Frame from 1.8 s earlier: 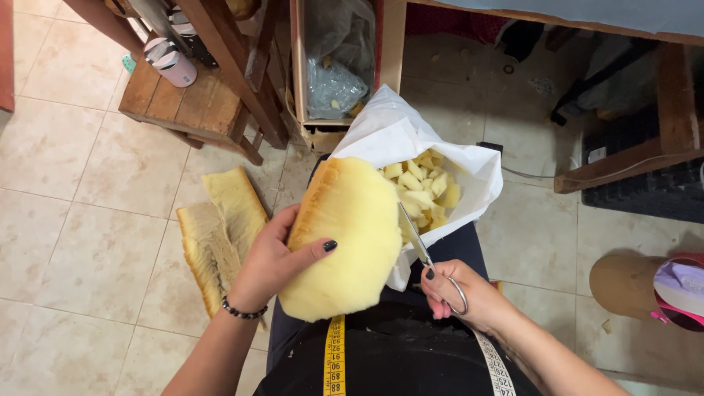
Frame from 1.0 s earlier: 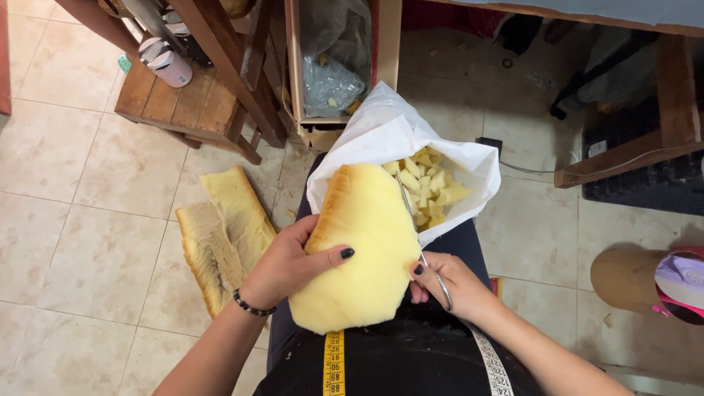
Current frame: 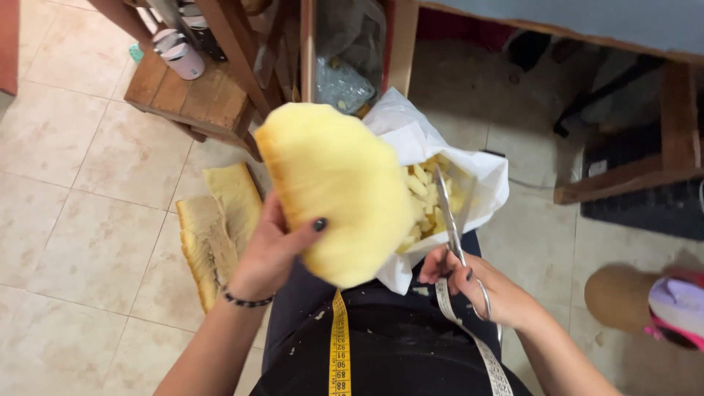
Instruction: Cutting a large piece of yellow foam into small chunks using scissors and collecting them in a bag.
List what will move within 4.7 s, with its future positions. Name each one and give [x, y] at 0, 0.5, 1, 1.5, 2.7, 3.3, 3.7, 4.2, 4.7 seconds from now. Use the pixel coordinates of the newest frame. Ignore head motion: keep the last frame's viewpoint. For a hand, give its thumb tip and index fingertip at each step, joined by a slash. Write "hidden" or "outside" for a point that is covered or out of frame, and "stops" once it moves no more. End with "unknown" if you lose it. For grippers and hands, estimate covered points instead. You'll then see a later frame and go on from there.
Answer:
large yellow foam piece: [339, 192] [353, 205] [350, 222] [364, 243] [384, 235] [392, 247] [358, 252] [314, 292] [306, 279]
metal scissors: [453, 234] [439, 265] [441, 264] [436, 269] [428, 259] [427, 260] [454, 264] [437, 246] [442, 249]
left hand: [318, 228]/[305, 179] [351, 248]/[347, 189] [347, 277]/[351, 205] [356, 267]/[355, 221] [367, 253]/[362, 186] [355, 271]/[405, 242] [317, 269]/[392, 218] [302, 258]/[390, 255] [311, 243]/[381, 242]
right hand: [461, 263]/[427, 276] [428, 296]/[419, 275] [424, 299]/[445, 295] [418, 306]/[442, 286] [411, 298]/[450, 279] [414, 290]/[452, 269] [449, 306]/[476, 292] [443, 280]/[445, 291] [437, 271]/[458, 301]

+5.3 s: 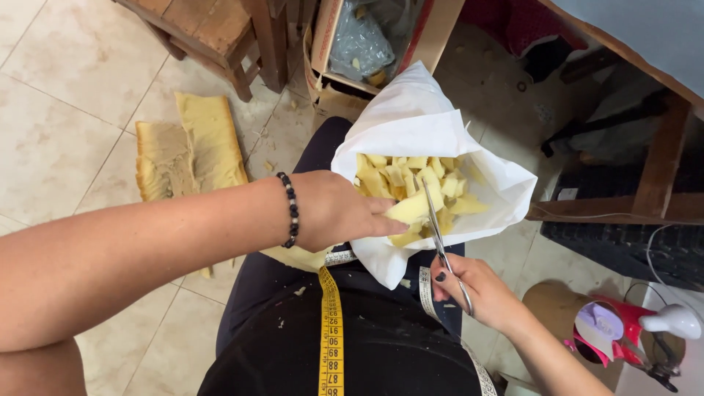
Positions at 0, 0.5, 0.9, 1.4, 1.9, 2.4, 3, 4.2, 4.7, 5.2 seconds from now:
large yellow foam piece: [303, 257] [299, 257] [304, 261] [305, 260] [309, 263] [310, 265] [310, 263] [317, 263] [342, 225] [358, 232]
metal scissors: [439, 243] [439, 247] [434, 256] [435, 243] [432, 255] [429, 245] [424, 247] [418, 244] [446, 247] [454, 257]
left hand: [329, 216]/[403, 230] [312, 222]/[385, 230] [321, 215]/[395, 231] [329, 223]/[395, 229] [335, 219]/[398, 233] [340, 235]/[390, 236] [344, 227]/[393, 232] [339, 226]/[395, 226] [301, 230]/[364, 183] [313, 193]/[333, 184]
right hand: [433, 270]/[436, 293] [435, 277]/[447, 308] [435, 286]/[430, 300] [430, 275]/[442, 306] [436, 291]/[429, 303] [422, 276]/[435, 304] [416, 278]/[434, 286] [416, 277]/[433, 300] [452, 278]/[446, 299] [451, 303]/[456, 285]

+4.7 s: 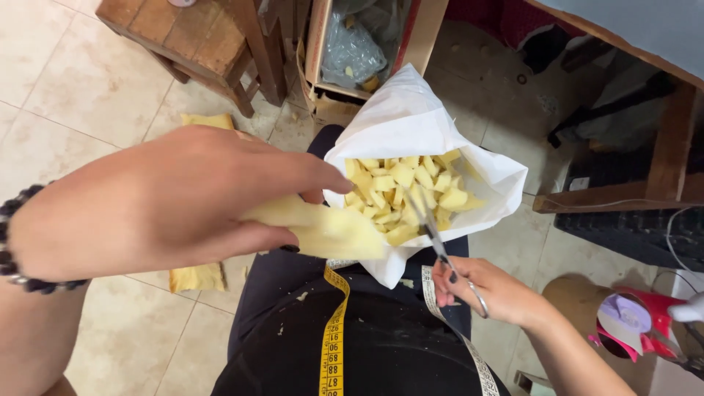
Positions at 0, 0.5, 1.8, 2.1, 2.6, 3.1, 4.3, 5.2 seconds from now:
large yellow foam piece: [319, 228] [346, 235] [354, 243] [363, 235] [357, 239] [338, 228] [339, 210] [379, 247]
metal scissors: [438, 244] [447, 254] [455, 253] [447, 242] [444, 239] [447, 232] [444, 239] [462, 223]
left hand: [280, 235]/[338, 186] [300, 200]/[319, 190] [330, 230]/[336, 204] [346, 223]/[346, 199] [344, 224]/[342, 203] [303, 213]/[298, 198] [285, 202]/[282, 189] [320, 190]/[342, 200]
right hand: [444, 275]/[443, 296] [445, 300]/[452, 282] [457, 296]/[477, 283] [442, 286]/[469, 263] [442, 271]/[488, 273] [469, 235]/[448, 290] [434, 275]/[432, 280] [424, 269]/[416, 261]

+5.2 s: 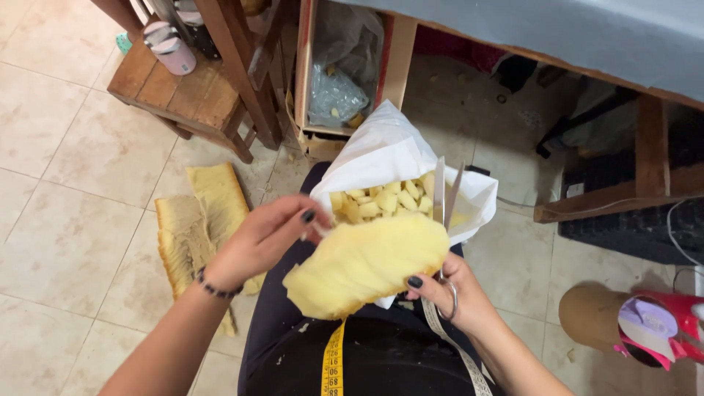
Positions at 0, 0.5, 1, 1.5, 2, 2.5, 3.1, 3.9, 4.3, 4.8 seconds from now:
large yellow foam piece: [368, 264] [366, 278] [582, 209] [592, 199] [573, 194] [559, 193] [553, 196] [559, 194] [488, 208] [325, 259]
metal scissors: [442, 233] [437, 230] [621, 308] [625, 297] [609, 289] [588, 286] [580, 287] [580, 286] [616, 207] [449, 255]
left hand: [307, 216]/[328, 223] [415, 205]/[434, 204] [438, 216]/[441, 212] [422, 213]/[434, 183] [388, 252]/[421, 217] [367, 259]/[389, 254] [369, 254]/[390, 246] [396, 237]/[399, 209] [416, 231]/[392, 185] [374, 238]/[366, 215]
right hand: [412, 280]/[405, 274] [409, 294]/[404, 296] [652, 274]/[656, 203] [657, 256]/[643, 200] [637, 247]/[622, 195] [610, 246]/[567, 281] [601, 250]/[559, 282] [602, 247]/[583, 216] [525, 242]/[528, 234] [429, 284]/[427, 263]

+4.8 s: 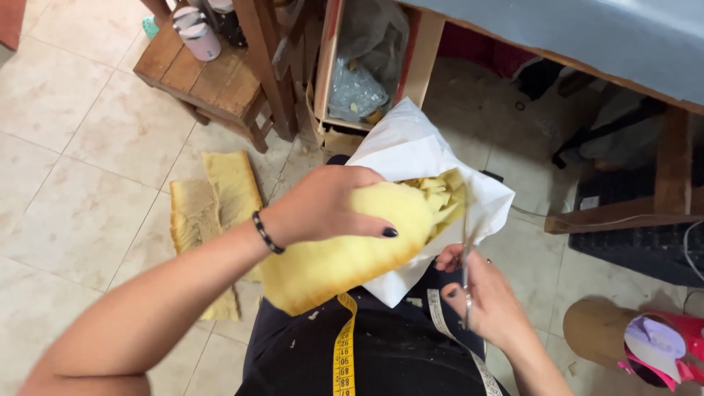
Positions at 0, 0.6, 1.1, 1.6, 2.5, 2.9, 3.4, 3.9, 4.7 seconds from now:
large yellow foam piece: [343, 249] [339, 263] [325, 255] [332, 247] [336, 258] [331, 262] [329, 261] [344, 272] [346, 273]
metal scissors: [465, 253] [419, 261] [420, 261] [428, 253] [421, 263] [424, 264] [440, 263] [430, 259] [438, 260]
left hand: [394, 230]/[386, 207] [391, 232]/[387, 220] [376, 234]/[369, 205] [372, 232]/[383, 217] [385, 239]/[388, 219] [374, 235]/[380, 222] [377, 236]/[384, 212] [393, 240]/[396, 231] [401, 263]/[389, 242]
right hand: [445, 281]/[442, 261] [407, 284]/[423, 293] [415, 290]/[416, 305] [436, 296]/[430, 301] [414, 293]/[419, 305] [420, 299]/[424, 309] [432, 290]/[445, 289] [422, 284]/[436, 292] [424, 296]/[444, 263]

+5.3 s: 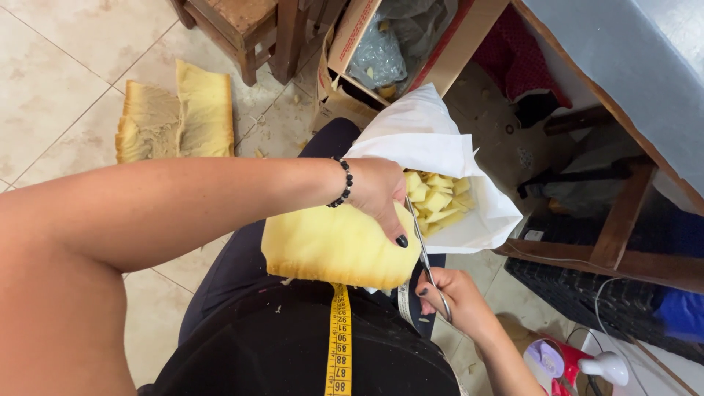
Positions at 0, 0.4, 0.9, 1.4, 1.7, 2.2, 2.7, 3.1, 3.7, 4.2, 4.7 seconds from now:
large yellow foam piece: [339, 245] [340, 238] [342, 239] [412, 211] [455, 164] [374, 208] [339, 250] [338, 251] [338, 253] [339, 250] [340, 260]
metal scissors: [425, 259] [424, 271] [425, 264] [435, 256] [437, 270] [453, 236] [436, 240] [416, 272] [406, 265] [420, 260] [408, 263]
left hand: [404, 247]/[387, 222] [395, 246]/[401, 220] [405, 241]/[393, 222] [453, 208]/[449, 167] [380, 158]/[383, 101] [333, 222]/[305, 138] [401, 270]/[407, 224] [399, 240]/[402, 209] [403, 238]/[399, 221] [396, 227]/[397, 212] [398, 237]/[395, 234]
right hand: [417, 285]/[423, 303] [411, 302]/[422, 289] [409, 281]/[410, 292] [479, 254]/[427, 303] [468, 287]/[411, 303] [416, 260]/[432, 270] [415, 267]/[411, 248] [399, 308]/[411, 294] [392, 284]/[401, 297] [412, 290]/[423, 295] [394, 281]/[414, 283]

